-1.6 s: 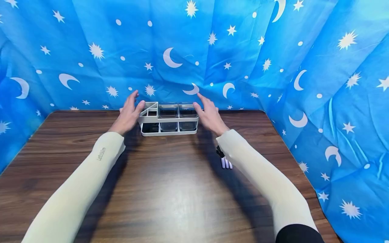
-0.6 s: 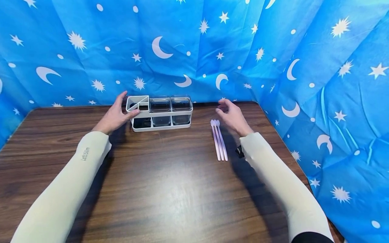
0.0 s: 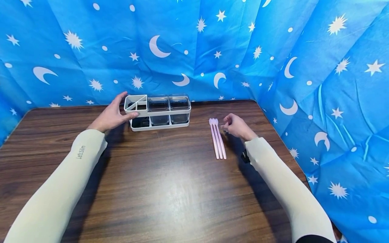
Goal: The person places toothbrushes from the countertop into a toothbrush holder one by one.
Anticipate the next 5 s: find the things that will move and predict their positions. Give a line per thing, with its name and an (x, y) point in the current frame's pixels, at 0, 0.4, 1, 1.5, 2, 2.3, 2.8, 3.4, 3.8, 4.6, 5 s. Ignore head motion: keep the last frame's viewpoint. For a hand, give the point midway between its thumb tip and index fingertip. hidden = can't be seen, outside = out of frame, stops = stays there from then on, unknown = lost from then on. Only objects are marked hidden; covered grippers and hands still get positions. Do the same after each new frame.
pink toothbrush: (221, 139) (221, 139) (221, 138) (223, 138) (225, 135) (229, 129) (227, 116) (213, 103) (196, 93) (165, 84) (148, 88)
right hand: (222, 124) (219, 130) (218, 132) (219, 134) (221, 132) (225, 126) (224, 109) (210, 97) (194, 90) (162, 81) (144, 84)

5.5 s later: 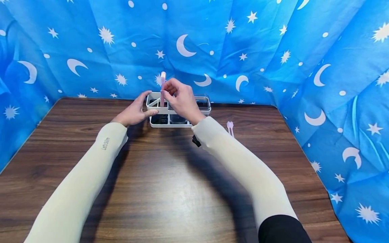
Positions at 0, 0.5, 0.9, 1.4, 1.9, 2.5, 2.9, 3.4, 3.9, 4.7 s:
pink toothbrush: (162, 94) (159, 99) (159, 103) stops
right hand: (159, 90) (156, 97) (155, 101) (155, 103) (170, 100) (194, 99) (210, 101) (220, 107) (228, 114) (232, 130)

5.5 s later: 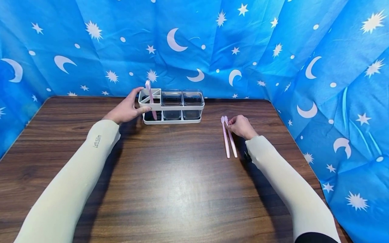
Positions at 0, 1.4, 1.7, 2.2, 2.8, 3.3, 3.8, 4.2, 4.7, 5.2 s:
pink toothbrush: (231, 137) (235, 124) (234, 117) (230, 107) (214, 96) (202, 83) (188, 82) (176, 83) (164, 84) (159, 85)
right hand: (226, 127) (232, 112) (232, 107) (228, 96) (213, 88) (201, 77) (187, 75) (174, 77) (163, 79) (155, 80)

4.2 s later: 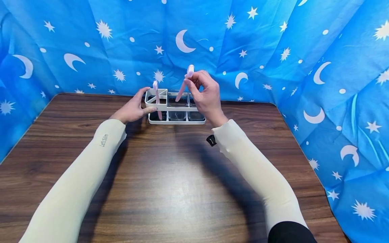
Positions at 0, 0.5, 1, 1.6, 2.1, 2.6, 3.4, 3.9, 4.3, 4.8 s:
pink toothbrush: (184, 84) (172, 85) (166, 86) (163, 95) (163, 99) stops
right hand: (183, 78) (171, 80) (164, 81) (159, 86) (159, 91) (159, 94) (175, 95) (190, 94) (202, 94) (216, 99)

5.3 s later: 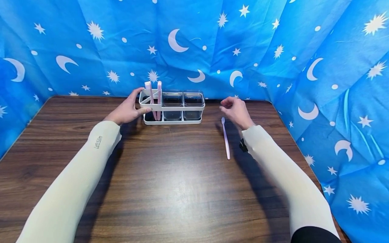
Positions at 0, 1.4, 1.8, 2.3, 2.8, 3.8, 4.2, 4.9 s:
pink toothbrush: (226, 138) (226, 138) (223, 140) (223, 139) (224, 139) (229, 128) (226, 121) (221, 112)
right hand: (219, 106) (225, 126) (223, 129) (223, 130) (222, 131) (225, 116) (224, 107) (222, 102)

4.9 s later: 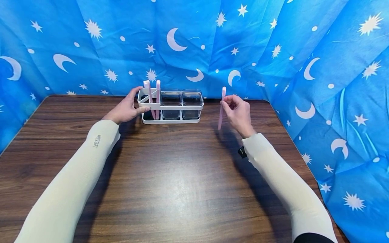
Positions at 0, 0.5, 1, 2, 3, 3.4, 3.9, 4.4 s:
pink toothbrush: (222, 109) (218, 103) (214, 103) (178, 85) (157, 88) (157, 92) stops
right hand: (220, 101) (218, 97) (214, 97) (178, 81) (154, 82) (153, 85) stops

